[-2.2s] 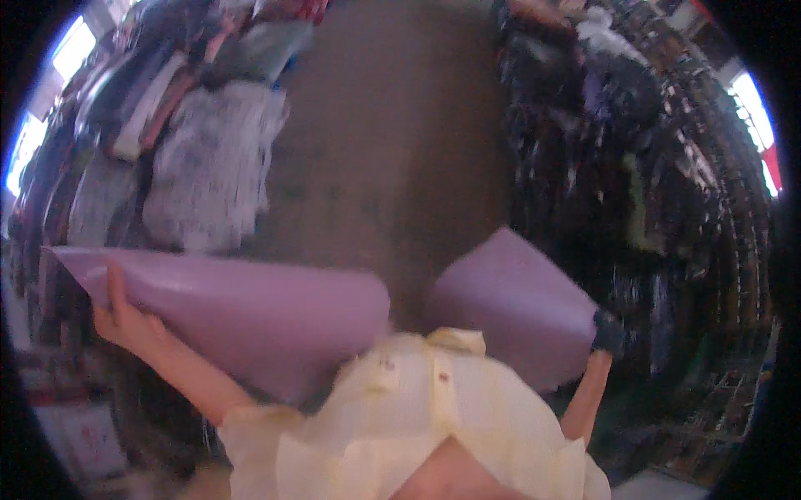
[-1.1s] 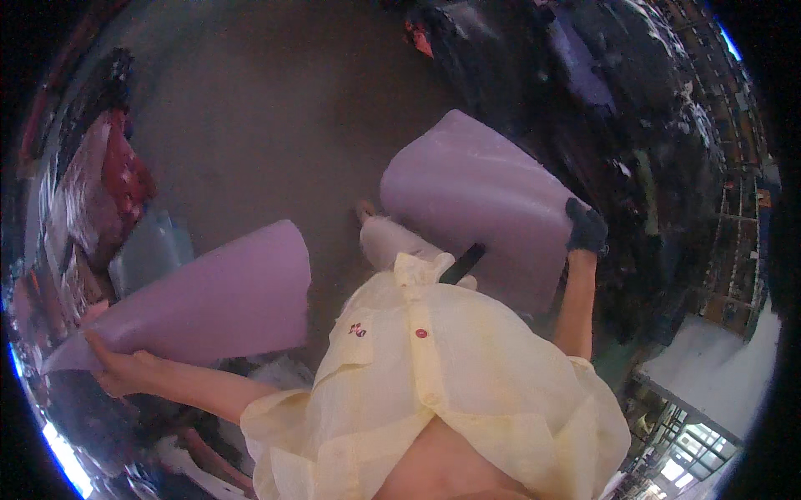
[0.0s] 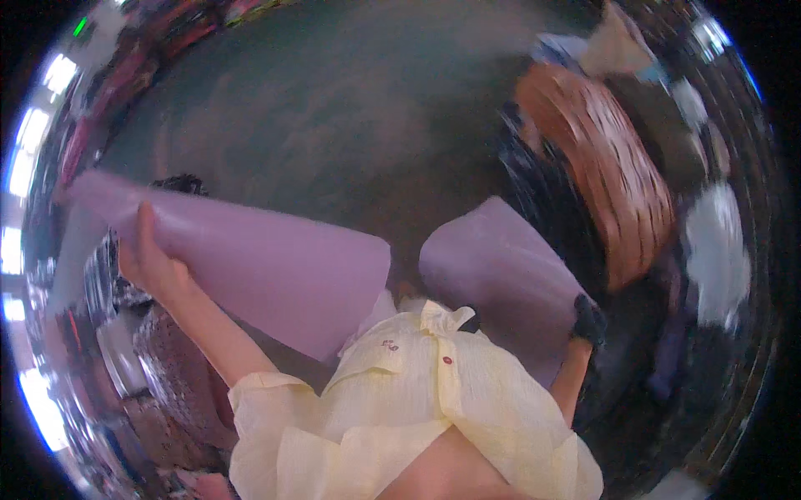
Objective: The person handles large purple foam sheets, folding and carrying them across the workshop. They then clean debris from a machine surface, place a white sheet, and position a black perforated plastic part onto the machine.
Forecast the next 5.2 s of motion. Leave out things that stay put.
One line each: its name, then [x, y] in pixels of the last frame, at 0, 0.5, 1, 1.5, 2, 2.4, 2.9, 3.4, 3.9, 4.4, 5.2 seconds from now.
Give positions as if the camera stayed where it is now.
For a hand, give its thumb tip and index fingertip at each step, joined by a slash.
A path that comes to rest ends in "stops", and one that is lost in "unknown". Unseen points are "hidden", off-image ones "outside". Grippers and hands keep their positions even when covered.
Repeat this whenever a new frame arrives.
purple foam sheet: [263, 266] outside outside outside outside outside outside outside outside outside outside
purple foam sheet: [501, 278] [470, 111] [473, 25] outside outside outside outside outside outside outside outside
left hand: [145, 205]/[134, 201] outside outside outside outside outside outside outside outside outside outside
right hand: [582, 303]/[585, 301] [545, 129]/[551, 140] [523, 19]/[530, 31] outside outside outside outside outside outside outside outside

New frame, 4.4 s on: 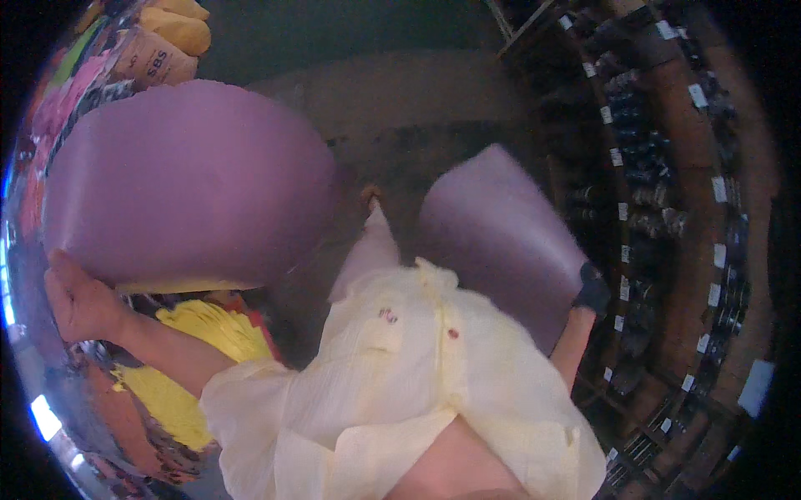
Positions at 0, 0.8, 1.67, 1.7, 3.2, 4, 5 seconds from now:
purple foam sheet: [188, 185] outside hidden hidden hidden hidden hidden
purple foam sheet: [503, 237] outside outside outside hidden hidden hidden
right hand: [585, 268]/[592, 274] outside outside outside unknown

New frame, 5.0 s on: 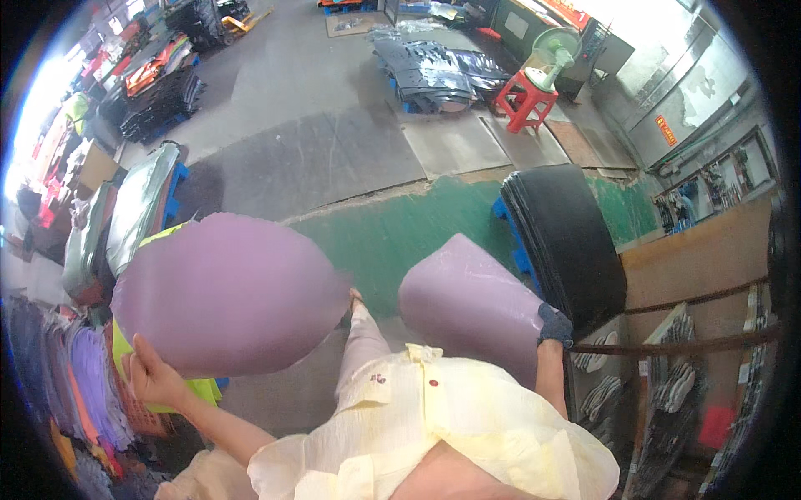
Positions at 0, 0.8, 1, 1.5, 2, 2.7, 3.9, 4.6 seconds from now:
purple foam sheet: [228, 295] [249, 53] [264, 37] outside outside outside [414, 18] [401, 35]
purple foam sheet: [469, 302] [415, 98] [419, 73] [423, 47] [413, 55] stops
left hand: [135, 331]/[148, 353] [214, 22]/[210, 25] [237, 6]/[236, 12] outside outside outside outside [404, 4]/[403, 9]
right hand: [540, 305]/[543, 309] [466, 69]/[475, 80] [471, 36]/[477, 46] [446, 33]/[449, 36] [381, 30]/[380, 30] [394, 18]/[391, 19] [378, 22]/[376, 21] [374, 26]/[371, 25]

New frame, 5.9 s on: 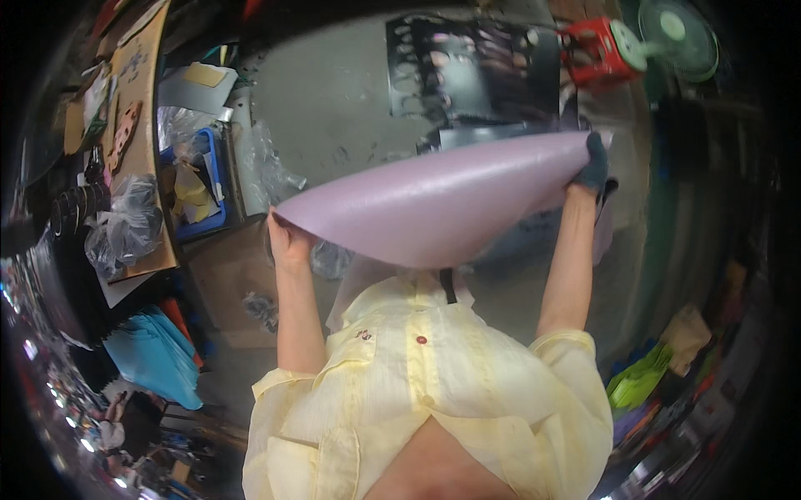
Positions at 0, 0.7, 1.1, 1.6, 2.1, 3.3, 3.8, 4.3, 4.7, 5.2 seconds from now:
purple foam sheet: [432, 203] [415, 50] [461, 35] outside stops
left hand: [269, 204]/[288, 192] [245, 78]/[262, 70] [316, 11]/[327, 20] outside outside unknown
right hand: [599, 144]/[594, 130] outside [603, 12]/[614, 22] [490, 19]/[489, 26] unknown

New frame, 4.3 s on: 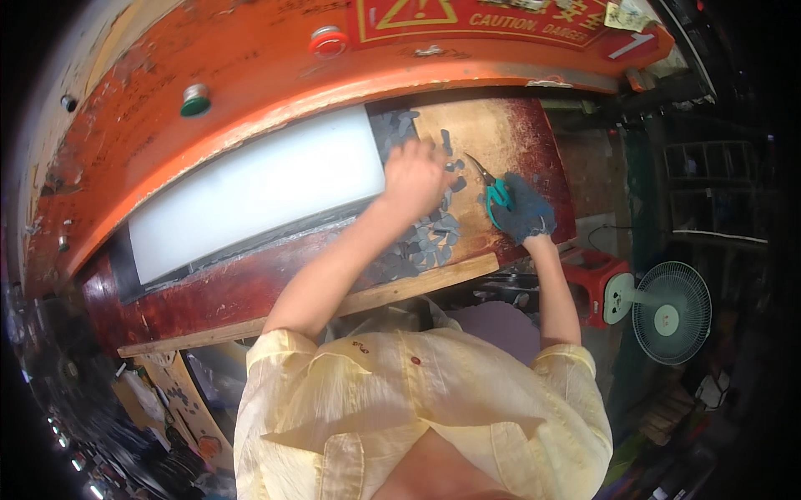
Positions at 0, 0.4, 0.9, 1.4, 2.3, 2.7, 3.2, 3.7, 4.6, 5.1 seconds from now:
teal-handled scissors: [494, 189] [532, 214] [502, 157] [409, 122] [453, 204] [459, 202] [461, 183] [432, 142] outside outside
pile of gray scraps: [423, 225] [422, 225] [438, 234] [450, 233] [428, 239] [430, 240] [447, 235] [432, 242] [450, 235] [464, 225]
left hand: [446, 176]/[436, 151] [448, 148]/[428, 118] [431, 181]/[421, 150] [426, 257]/[426, 237] [408, 243]/[390, 214] [404, 241]/[392, 216] [416, 247]/[409, 223] [396, 284]/[370, 255] [425, 256]/[416, 249] [326, 286]/[324, 278]
right hand: [500, 202]/[509, 181] [530, 225]/[537, 206] [500, 169]/[506, 156] [413, 126]/[413, 118] [460, 218]/[454, 198] [461, 213]/[457, 192] [474, 203]/[466, 177] [473, 147]/[450, 107] [406, 222]/[405, 207] [400, 270]/[404, 270]

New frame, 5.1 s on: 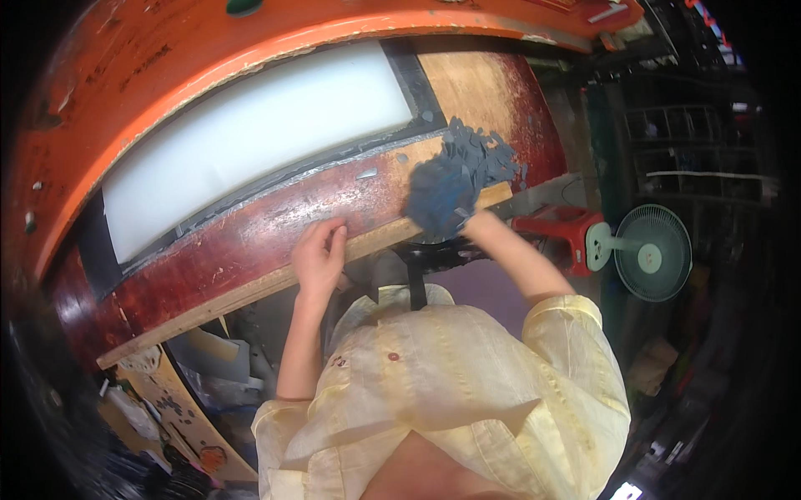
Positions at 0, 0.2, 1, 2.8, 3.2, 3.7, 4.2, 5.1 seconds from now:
pile of gray scraps: [476, 159] [479, 152] [491, 147] [541, 124] [523, 115] [539, 126] [537, 144] hidden
left hand: [343, 229]/[340, 221] [365, 210]/[358, 183] [468, 181]/[484, 138] [465, 183]/[461, 164] [507, 168]/[504, 159] [456, 107]/[456, 97] [486, 176]/[486, 159] [539, 163]/[543, 155]
right hand: [417, 207]/[421, 206] [454, 186]/[455, 179] [508, 167]/[525, 149] [497, 153]/[499, 146] [525, 141]/[525, 134] [469, 117]/[463, 109] [534, 100]/[530, 98] [559, 134]/[560, 130]

